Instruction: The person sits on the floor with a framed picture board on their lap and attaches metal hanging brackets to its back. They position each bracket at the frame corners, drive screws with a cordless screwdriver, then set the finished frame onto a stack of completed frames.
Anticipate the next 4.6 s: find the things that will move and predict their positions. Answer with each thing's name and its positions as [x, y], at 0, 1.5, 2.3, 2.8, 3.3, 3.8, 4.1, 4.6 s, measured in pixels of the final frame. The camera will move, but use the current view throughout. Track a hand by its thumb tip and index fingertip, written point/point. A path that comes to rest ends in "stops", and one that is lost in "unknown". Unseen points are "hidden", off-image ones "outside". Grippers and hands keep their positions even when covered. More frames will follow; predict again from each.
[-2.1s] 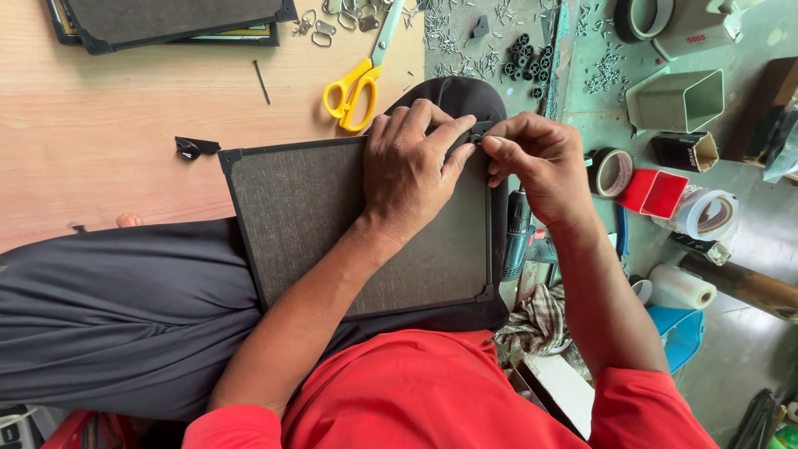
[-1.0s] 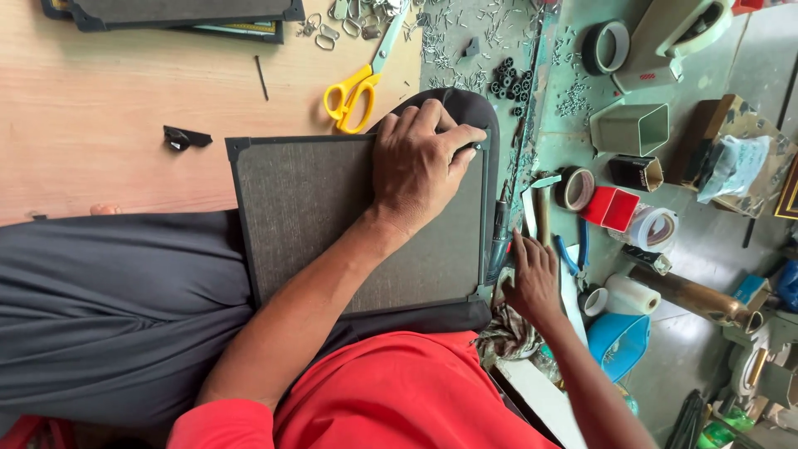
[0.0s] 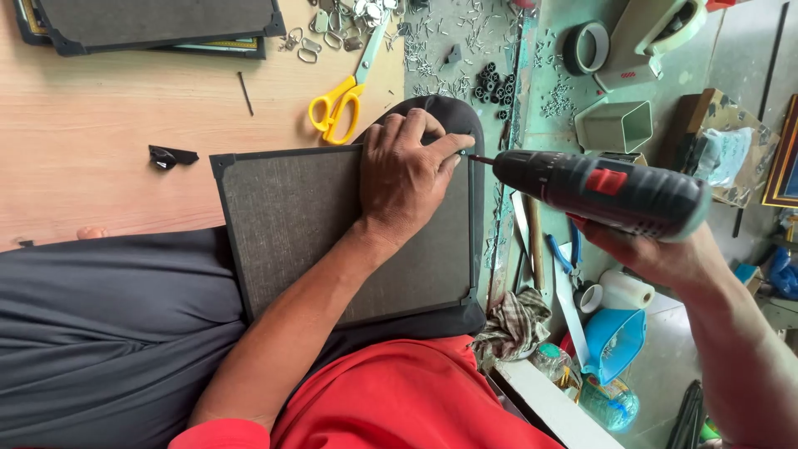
black-edged picture frame: [349, 234] [352, 237] [349, 237] [360, 239] [404, 246] [398, 252] [394, 257] [392, 261]
cordless screwdriver: [598, 193] [554, 174] [552, 172] [565, 256] [487, 291] stops
small black round spacer: [461, 153] hidden hidden hidden hidden hidden [309, 153] [306, 160]
small black round spacer: hidden hidden hidden hidden hidden hidden [512, 126] [465, 160]
left hand: [456, 160]/[468, 139] [457, 157]/[455, 144] [453, 157]/[452, 144] [476, 161]/[469, 117] [348, 120]/[318, 86] [392, 171]/[372, 121] [469, 187]/[471, 134] [464, 178]/[462, 148]
right hand: [584, 231]/[579, 197] [564, 216]/[568, 182] [559, 214]/[567, 183] [532, 252]/[545, 226] [494, 280]/[499, 255] [496, 120]/[503, 116] [510, 126]/[505, 130] [473, 158]/[484, 168]

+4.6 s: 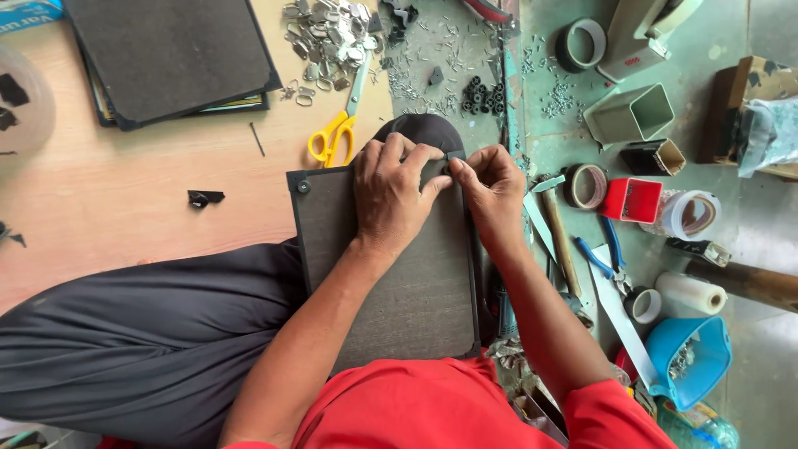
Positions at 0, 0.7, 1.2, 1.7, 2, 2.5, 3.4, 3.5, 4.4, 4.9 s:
cordless screwdriver: [506, 314] [506, 314] [506, 314] [506, 314] [506, 314] [506, 314] [506, 314] [506, 314] [618, 214] [563, 184]
left hand: [446, 182]/[435, 155] [449, 171]/[444, 149] [444, 165]/[452, 152] [449, 169]/[446, 134] [445, 168]/[440, 143] [446, 169]/[440, 144] [447, 169]/[444, 147] [447, 168]/[446, 148] [449, 168]/[450, 156] [444, 162]/[455, 154]
right hand: [455, 163]/[469, 171] [457, 158]/[468, 165] [538, 71]/[541, 53] [538, 63]/[540, 58] [535, 91]/[533, 85] [468, 155]/[468, 158] [483, 174]/[492, 171] [518, 205]/[527, 197] [592, 255]/[596, 230] [577, 222]/[571, 194]

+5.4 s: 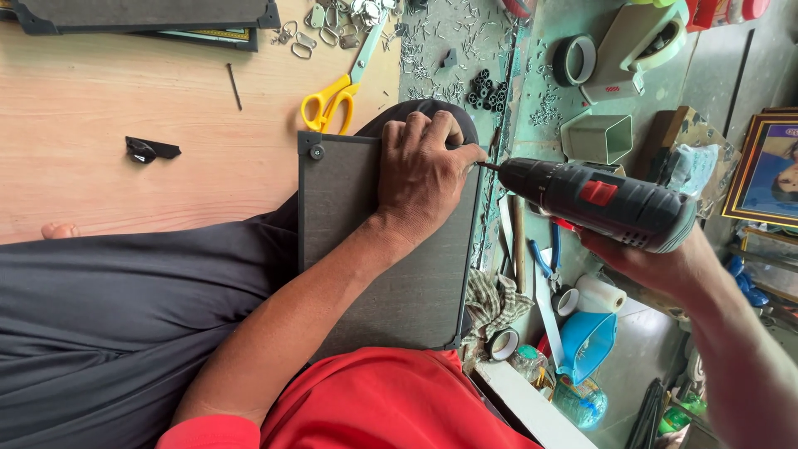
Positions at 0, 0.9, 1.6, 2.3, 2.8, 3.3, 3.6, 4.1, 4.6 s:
black-edged picture frame: [387, 244] [381, 244] [385, 246] [383, 54] outside outside outside outside outside
black-edged picture frame: hidden hidden hidden hidden hidden outside outside [424, 105] [432, 244]
cordless screwdriver: [595, 203] [582, 187] [573, 187] [493, 250] [485, 246] stops
left hand: [467, 158]/[481, 154] [465, 163]/[469, 151] [456, 154]/[462, 148] [356, 28]/outside outside outside outside outside [491, 194]/[507, 137]
right hand: [584, 239]/[580, 205] [579, 225]/[581, 190] [574, 229]/[574, 189] [489, 268]/[507, 247] [500, 258]/[506, 237] outside outside [538, 132]/[542, 106] [499, 224]/[504, 219]

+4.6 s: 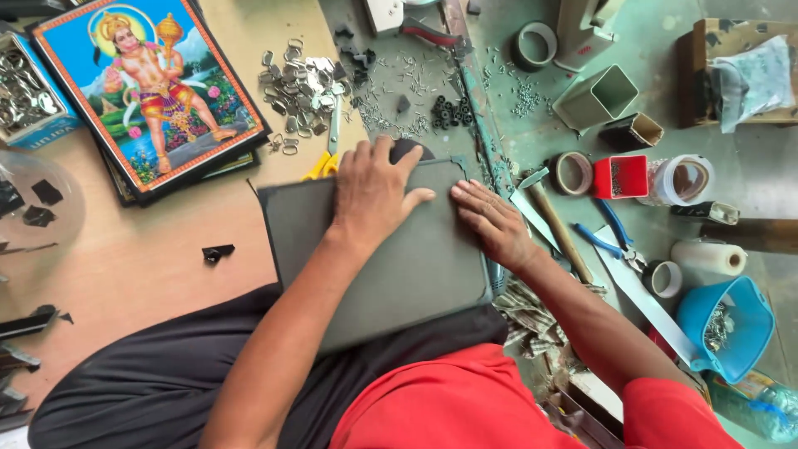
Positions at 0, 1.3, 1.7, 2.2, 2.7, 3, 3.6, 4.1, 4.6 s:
black-edged picture frame: [377, 256] [330, 271] [329, 264] [336, 261] [332, 266] [327, 269] stops
left hand: [432, 197]/[420, 147] [405, 204]/[404, 171] [410, 196]/[401, 171] [415, 199]/[406, 172] [411, 197]/[399, 167] stops
right hand: [466, 219]/[464, 213] [419, 204]/[413, 193] [483, 144]/[473, 132] [498, 85]/[499, 78] [501, 86]/[506, 85] [484, 138]/[484, 138] [421, 181]/[424, 182] stops

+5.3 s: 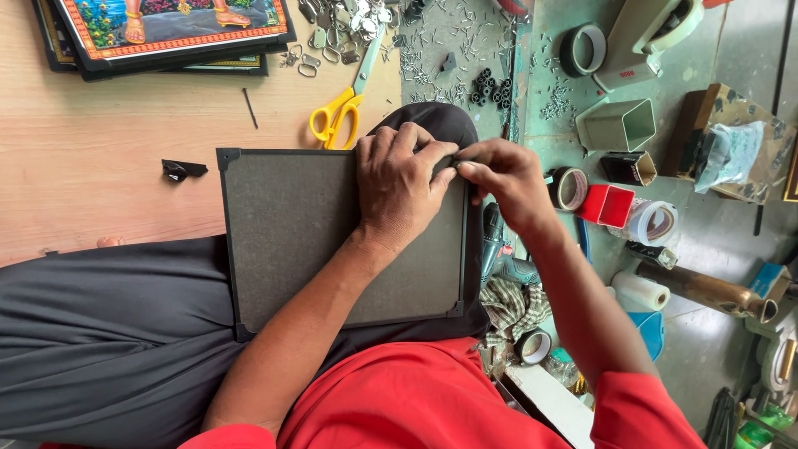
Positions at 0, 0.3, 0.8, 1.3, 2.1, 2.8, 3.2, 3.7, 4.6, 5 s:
black-edged picture frame: [345, 239] [342, 228] [350, 230] [348, 234] [350, 230] [353, 229] [352, 230] [348, 234] [383, 262] [404, 261]
cordless screwdriver: [491, 239] [491, 239] [524, 234] [590, 216] [566, 190] [559, 175] [557, 174] [572, 199] [499, 270] [499, 270]
left hand: [451, 174]/[452, 147] [451, 168]/[456, 153] [457, 172]/[462, 158] [456, 170]/[467, 154] [458, 170]/[460, 153] [456, 167]/[458, 155] [456, 168]/[458, 154] [462, 170]/[458, 147] [318, 153]/[286, 140] [395, 187]/[375, 134]
right hand: [469, 168]/[466, 158] [513, 261]/[511, 227] [524, 267]/[531, 229] [580, 248]/[574, 220] [577, 225]/[569, 185] [569, 214]/[571, 179] [562, 214]/[566, 181] [566, 231]/[567, 199] [510, 190]/[520, 168] [504, 107]/[513, 104]

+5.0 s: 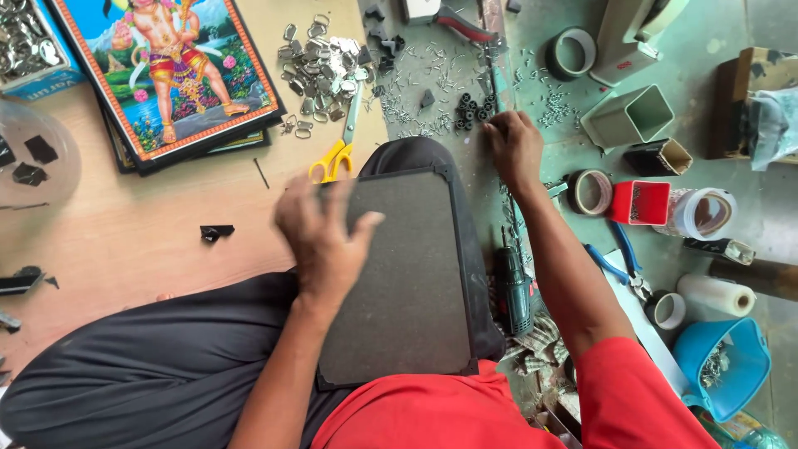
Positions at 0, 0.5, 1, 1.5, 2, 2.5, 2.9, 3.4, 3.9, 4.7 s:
black-edged picture frame: [389, 277] [397, 272] [403, 273] [400, 262] [381, 270] [379, 273] [377, 272] [378, 270] [382, 269] [385, 266]
cordless screwdriver: [512, 289] [512, 289] [512, 289] [512, 289] [512, 289] [512, 289] [512, 289] [512, 289] [646, 229] [529, 172]
small black round spacer: hidden [314, 199] [320, 204] [320, 195] [296, 201] [300, 200] [301, 201] [305, 204] [306, 199] [315, 197]
small black round spacer: [487, 125] [447, 179] [453, 177] [450, 171] [438, 173] [440, 174] [438, 175] [446, 179] [443, 174] hidden
left hand: [375, 214]/[342, 173] [452, 202]/[445, 159] [451, 192]/[445, 166] [449, 186]/[442, 160] [435, 186]/[430, 160] [438, 188]/[433, 161] [438, 190]/[433, 163] [443, 190]/[440, 165] [445, 185]/[440, 164] [441, 182]/[446, 171]
right hand: [488, 125]/[496, 120] [448, 178]/[464, 172] [529, 100]/[528, 97] [531, 80]/[534, 75] [554, 133]/[553, 133] [453, 174]/[453, 175] [448, 175]/[456, 172] [554, 311]/[537, 262] [595, 260]/[584, 244] [552, 213]/[538, 180]

